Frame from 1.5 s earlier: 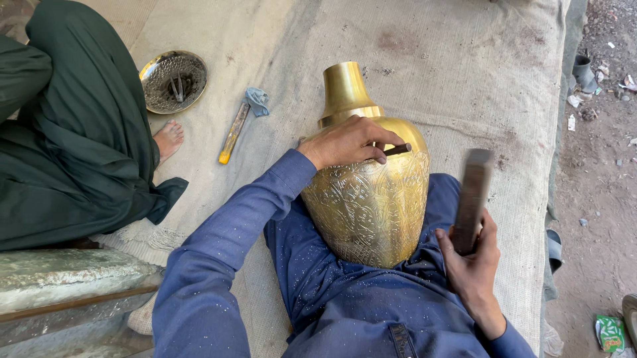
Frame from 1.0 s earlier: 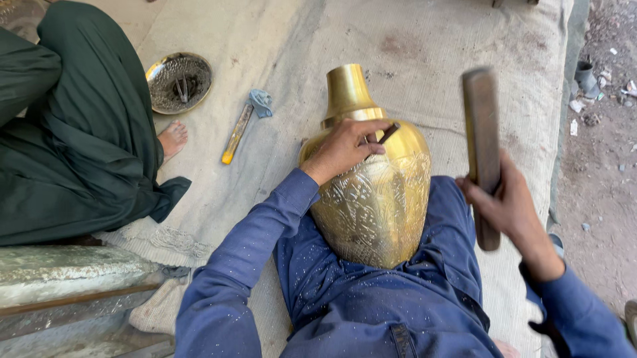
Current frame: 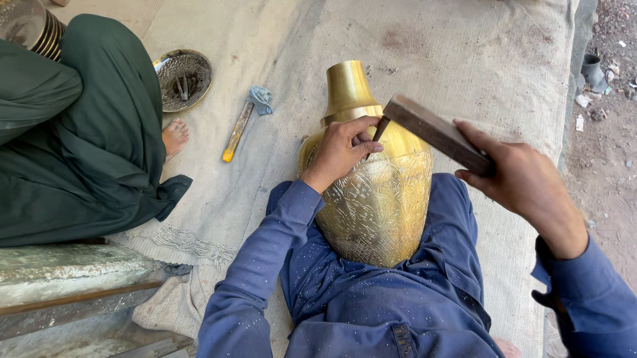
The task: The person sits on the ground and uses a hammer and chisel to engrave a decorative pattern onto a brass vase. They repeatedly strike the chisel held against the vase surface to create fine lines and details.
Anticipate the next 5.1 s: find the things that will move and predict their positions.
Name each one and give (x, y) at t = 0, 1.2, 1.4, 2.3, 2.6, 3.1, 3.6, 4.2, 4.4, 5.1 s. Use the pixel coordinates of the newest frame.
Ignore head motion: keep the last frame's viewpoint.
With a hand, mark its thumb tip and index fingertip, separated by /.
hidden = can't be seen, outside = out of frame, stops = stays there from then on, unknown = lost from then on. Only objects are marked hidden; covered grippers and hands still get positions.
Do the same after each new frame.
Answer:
small metal chisel: (377, 136) (285, 125) (276, 184) (293, 189) (290, 186) (295, 184) (294, 183) (295, 189) (295, 190) (280, 170)
flat wooden striking stick: (448, 140) (482, 219) (488, 244) hidden hidden hidden (477, 231) (477, 227) (478, 236) (500, 229)
left hand: (381, 148)/(382, 122) (299, 129)/(293, 114) (271, 175)/(278, 175) (295, 182)/(297, 183) (293, 182)/(295, 183) (298, 180)/(297, 180) (298, 179)/(299, 180) (297, 183)/(296, 181) (298, 185)/(297, 183) (294, 168)/(289, 165)
right hand: (458, 183)/(460, 129) (462, 226)/(495, 202) (473, 243)/(496, 227) (411, 93)/(387, 112) (410, 94)/(386, 113) (429, 104)/(409, 116) (433, 178)/(439, 157) (476, 212)/(476, 204) (468, 254)/(495, 247) (480, 233)/(489, 244)

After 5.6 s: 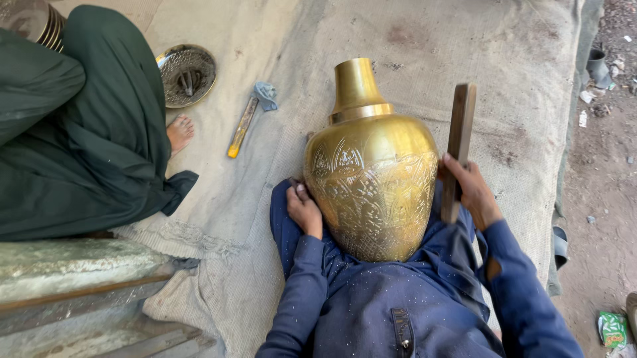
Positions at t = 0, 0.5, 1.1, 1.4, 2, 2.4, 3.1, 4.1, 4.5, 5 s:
small metal chisel: (296, 185) (293, 181) (295, 189) (313, 133) (377, 104) (386, 107) stops
flat wooden striking stick: (458, 153) (450, 150) (459, 198) (472, 220) (458, 151) (481, 121) (479, 97) (456, 103) (471, 97) (456, 102)
left hand: (297, 178)/(295, 179) (296, 172)/(296, 177) (302, 181)/(295, 178) (321, 136)/(319, 127) (385, 111)/(386, 89) (392, 117)/(399, 88) (393, 118)/(398, 91) (390, 118)/(393, 90) stops
right hand: (438, 147)/(433, 156) (433, 137)/(428, 150) (439, 197)/(439, 207) (456, 219)/(461, 223) (455, 181)/(468, 140) (468, 136)/(490, 96) (469, 114)/(483, 66) (463, 137)/(459, 96) (461, 120)/(473, 75) (465, 135)/(458, 94)

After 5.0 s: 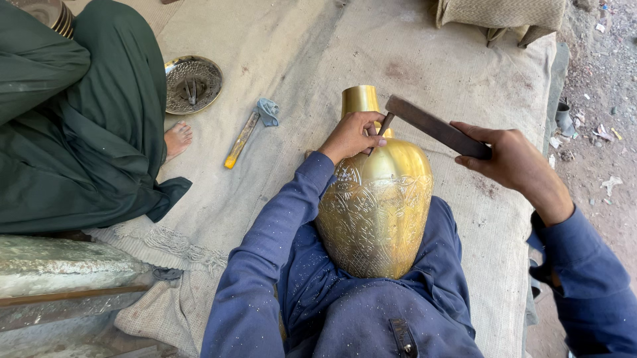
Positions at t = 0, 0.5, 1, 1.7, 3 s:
small metal chisel: (381, 132) (378, 133) (376, 134) (374, 136) (370, 141)
flat wooden striking stick: (449, 133) (451, 127) (455, 116) (450, 112) (435, 127)
left hand: (387, 141)/(390, 117) (385, 143)/(386, 119) (382, 143)/(383, 121) (380, 145)/(379, 126) (377, 150)/(374, 128)
right hand: (456, 164)/(451, 126) (459, 159)/(457, 122) (457, 146)/(463, 107) (452, 141)/(458, 99) (453, 159)/(445, 121)

